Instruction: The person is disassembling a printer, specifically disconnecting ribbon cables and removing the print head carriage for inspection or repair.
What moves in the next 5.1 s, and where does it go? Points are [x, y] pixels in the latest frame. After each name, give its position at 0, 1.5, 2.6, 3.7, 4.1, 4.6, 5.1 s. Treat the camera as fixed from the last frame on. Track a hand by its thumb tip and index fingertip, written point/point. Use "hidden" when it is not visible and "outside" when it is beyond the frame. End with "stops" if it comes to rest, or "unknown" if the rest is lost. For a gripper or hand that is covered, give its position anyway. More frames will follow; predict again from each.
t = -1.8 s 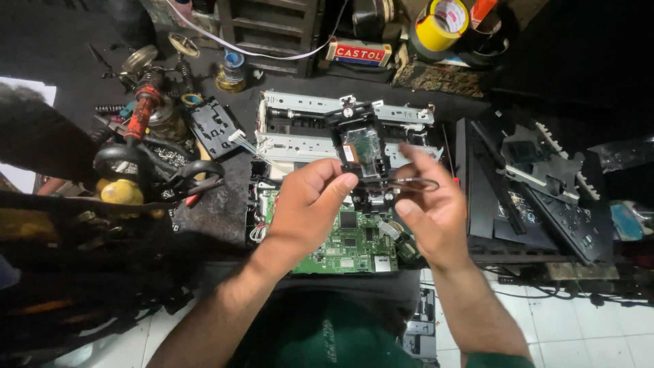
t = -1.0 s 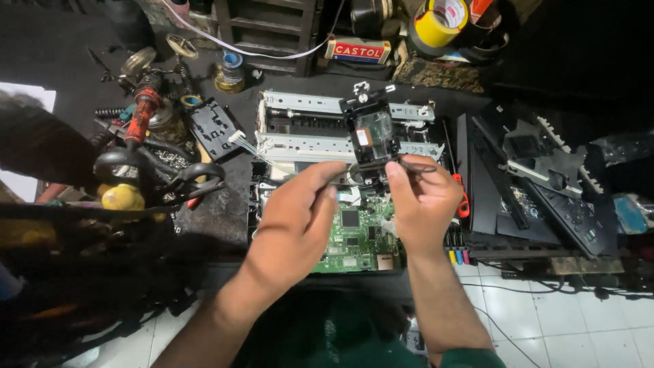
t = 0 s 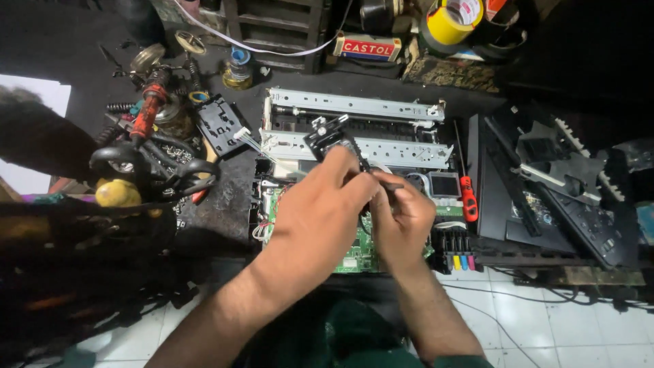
black print head carriage with drive belt: [335, 143] [337, 161] [346, 149] [342, 152] [348, 163] [366, 162] [368, 164]
left hand: [340, 199]/[354, 198] [377, 186]/[376, 182] [373, 179]/[367, 178] [362, 185]/[375, 183] [378, 185]/[387, 188] [391, 187]/[383, 201] [396, 185]/[388, 197]
right hand: [372, 184]/[370, 180] [389, 182]/[384, 181] [386, 177]/[379, 164] [381, 177]/[384, 165] [392, 178]/[384, 174] [410, 168]/[403, 166] [409, 157]/[407, 150]

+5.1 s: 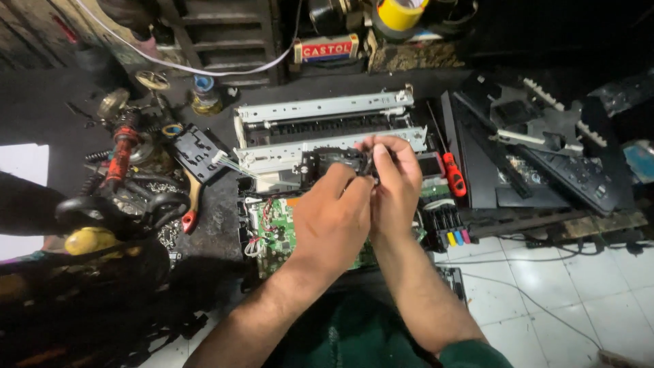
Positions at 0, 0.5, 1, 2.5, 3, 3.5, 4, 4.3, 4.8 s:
black print head carriage with drive belt: [336, 164] [352, 172] [347, 174] [342, 191] [340, 178] [345, 179] [394, 161] [386, 115] [392, 114]
left hand: [367, 179]/[361, 192] [320, 158]/[332, 161] [313, 159]/[327, 153] [322, 163]/[331, 178] [315, 150]/[319, 149] [330, 152]/[341, 152] [387, 118]/[388, 139] [350, 149]/[363, 118] [287, 305]/[291, 289]
right hand: [375, 148]/[372, 142] [360, 146]/[357, 142] [367, 143]/[355, 142] [361, 175]/[351, 152] [369, 160]/[355, 147] [379, 166]/[347, 156] [399, 145]/[392, 140] [412, 128]/[418, 120] [412, 133]/[417, 124]

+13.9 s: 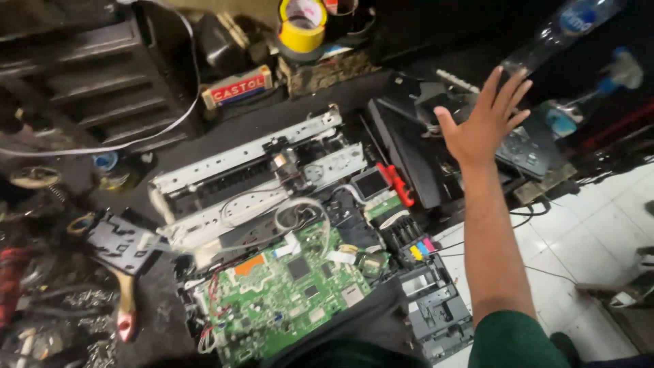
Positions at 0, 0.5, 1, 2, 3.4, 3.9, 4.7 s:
right hand: [433, 104]/[500, 70] [450, 185]/[428, 166] [470, 258]/[412, 195] unknown

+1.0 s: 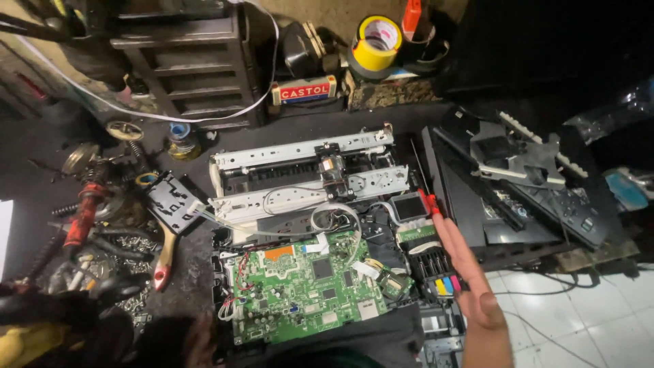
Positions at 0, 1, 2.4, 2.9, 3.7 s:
left hand: [223, 355]/[208, 324] [222, 332]/[183, 289] [201, 267]/[191, 234] outside outside

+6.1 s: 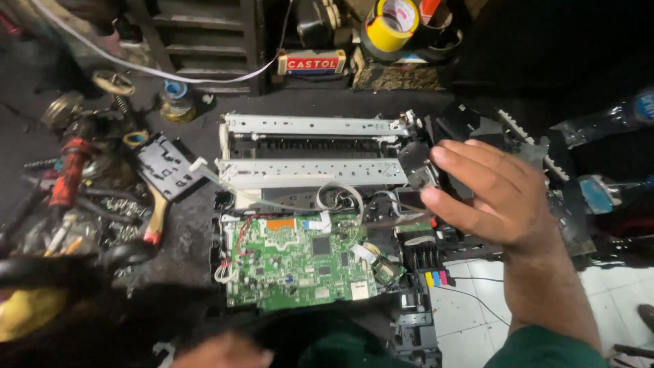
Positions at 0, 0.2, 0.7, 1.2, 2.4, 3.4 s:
black print head carriage with drive belt: [421, 164] [390, 163] [368, 187] [363, 186] [343, 179] [369, 190]
left hand: [263, 365]/[279, 337] [353, 294]/[332, 241] [383, 262]/[381, 238] [346, 239]/[361, 234] [325, 219]/[331, 227] [361, 236]/[354, 215]
right hand: [434, 180]/[423, 192] [398, 184]/[389, 196] [385, 217]/[365, 222] [426, 223]/[443, 161] [437, 244]/[424, 245] [382, 224]/[376, 236]

